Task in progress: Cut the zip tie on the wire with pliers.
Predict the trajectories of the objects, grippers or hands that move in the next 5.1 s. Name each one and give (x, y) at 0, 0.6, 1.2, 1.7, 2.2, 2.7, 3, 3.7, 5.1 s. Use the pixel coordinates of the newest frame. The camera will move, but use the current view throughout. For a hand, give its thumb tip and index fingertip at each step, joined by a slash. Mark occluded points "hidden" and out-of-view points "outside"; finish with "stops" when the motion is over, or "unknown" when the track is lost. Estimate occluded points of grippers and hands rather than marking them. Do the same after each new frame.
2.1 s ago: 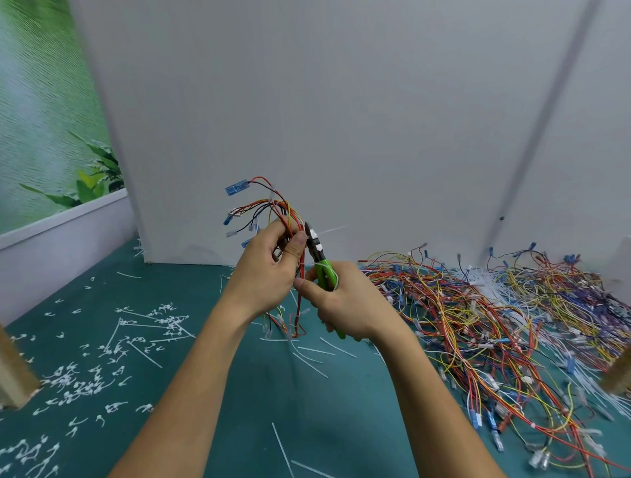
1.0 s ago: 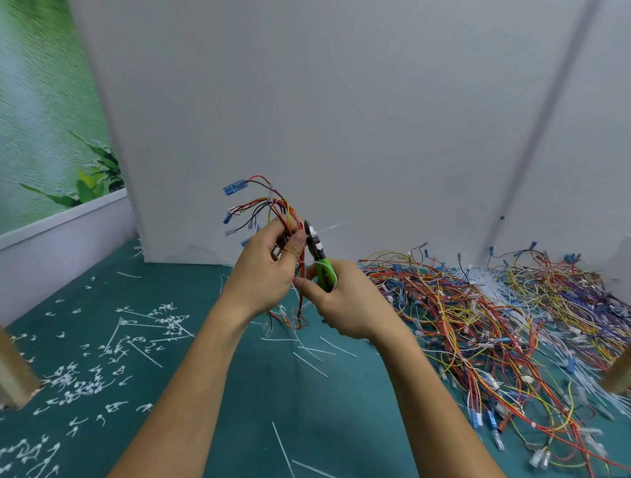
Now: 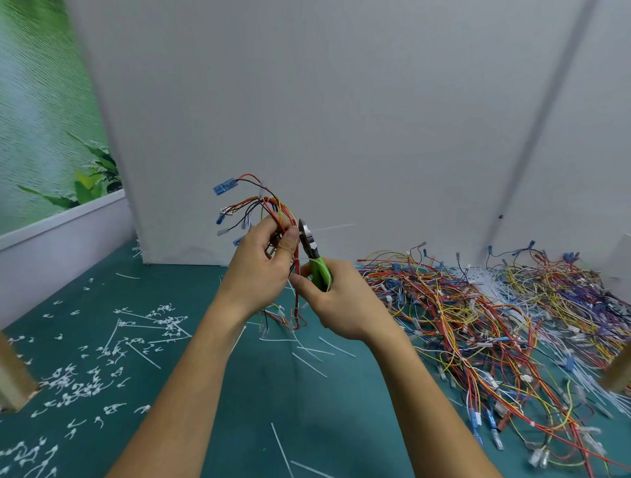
green-handled cutting pliers: (317, 259) (317, 261) (318, 262) (341, 250) (350, 235) stops
multicolored wire harness with zip ties: (288, 227) (288, 227) (290, 226) (299, 231) (302, 234) (312, 239) (307, 243) (306, 243) (312, 248)
left hand: (296, 225)/(301, 236) (296, 225)/(297, 239) (297, 226)/(301, 237) (307, 230)/(308, 241) (298, 220)/(305, 239) (300, 237)/(308, 230) (298, 245)/(310, 223) (306, 243)/(304, 223) (322, 241)/(321, 239)
right hand: (292, 273)/(299, 287) (292, 277)/(300, 287) (297, 276)/(301, 283) (304, 274)/(313, 272) (326, 242)/(322, 257) (326, 246)/(325, 254) (321, 250)/(311, 252) (322, 247)/(315, 248) (324, 241)/(322, 253)

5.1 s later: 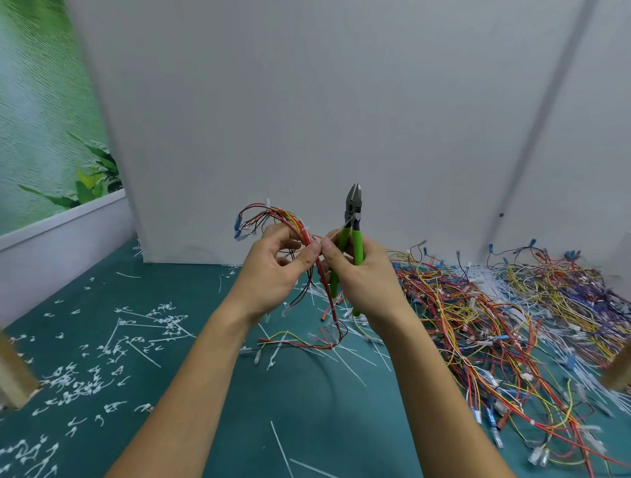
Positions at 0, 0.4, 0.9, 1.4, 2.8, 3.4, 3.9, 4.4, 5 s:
green-handled cutting pliers: (352, 230) (356, 229) (371, 227) (370, 227) (336, 265) (334, 262) stops
left hand: (321, 239)/(320, 238) (324, 243)/(325, 241) (332, 247)/(332, 248) (320, 239)/(326, 246) (296, 221)/(296, 228) (299, 223)/(300, 232) (304, 226)/(303, 237) (304, 225)/(303, 232) (305, 225)/(300, 232)
right hand: (323, 239)/(321, 251) (325, 238)/(324, 251) (334, 238)/(336, 244) (342, 237)/(338, 246) (323, 279)/(333, 297) (322, 276)/(334, 294) (316, 277)/(322, 290) (316, 280)/(319, 289) (316, 275)/(324, 289)

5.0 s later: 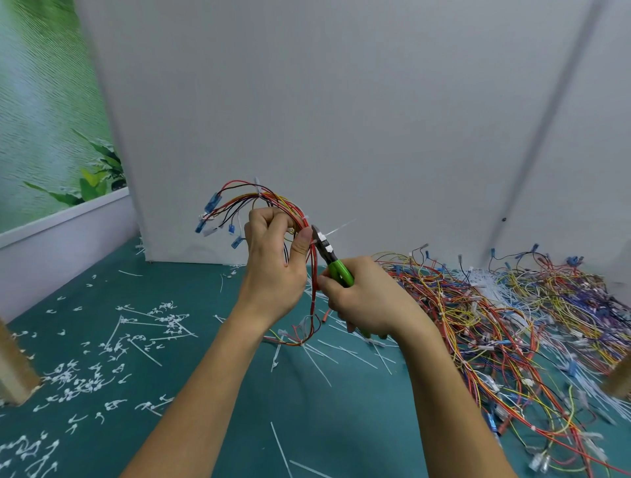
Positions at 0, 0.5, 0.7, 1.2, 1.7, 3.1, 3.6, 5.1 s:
green-handled cutting pliers: (334, 262) (331, 262) (331, 262) (335, 263) (336, 263) (354, 273) (353, 271) (342, 270)
multicolored wire harness with zip ties: (309, 239) (306, 238) (307, 238) (310, 242) (310, 242) (320, 245) (325, 248) (319, 247)
left hand: (308, 226)/(303, 234) (306, 227)/(304, 233) (307, 227)/(304, 232) (307, 226)/(305, 233) (307, 226)/(306, 230) (322, 232)/(315, 245) (325, 233)/(317, 246) (317, 229)/(312, 244)
right hand: (319, 276)/(326, 291) (320, 279)/(315, 290) (318, 278)/(317, 290) (321, 274)/(330, 296) (321, 278)/(325, 293) (344, 288)/(346, 304) (335, 286)/(348, 312) (315, 277)/(328, 301)

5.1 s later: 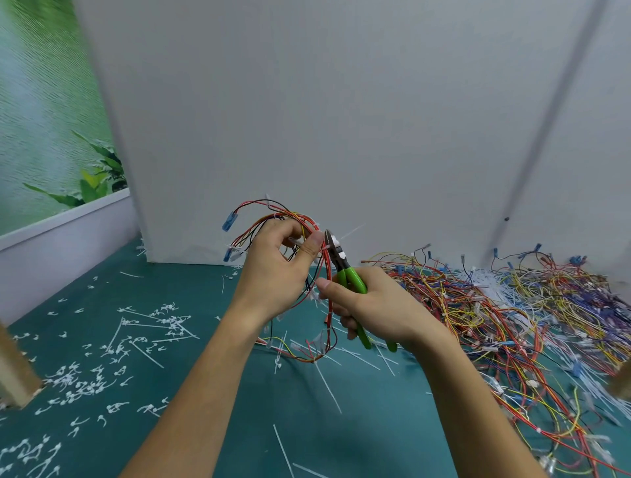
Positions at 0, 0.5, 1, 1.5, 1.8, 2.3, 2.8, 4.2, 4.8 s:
right hand: (317, 279)/(331, 303) (317, 285)/(333, 307) (322, 285)/(329, 303) (321, 288)/(334, 305) (321, 287)/(335, 306) (318, 289)/(333, 305) (318, 292)/(331, 307) (313, 291)/(329, 307) (312, 290)/(328, 307)

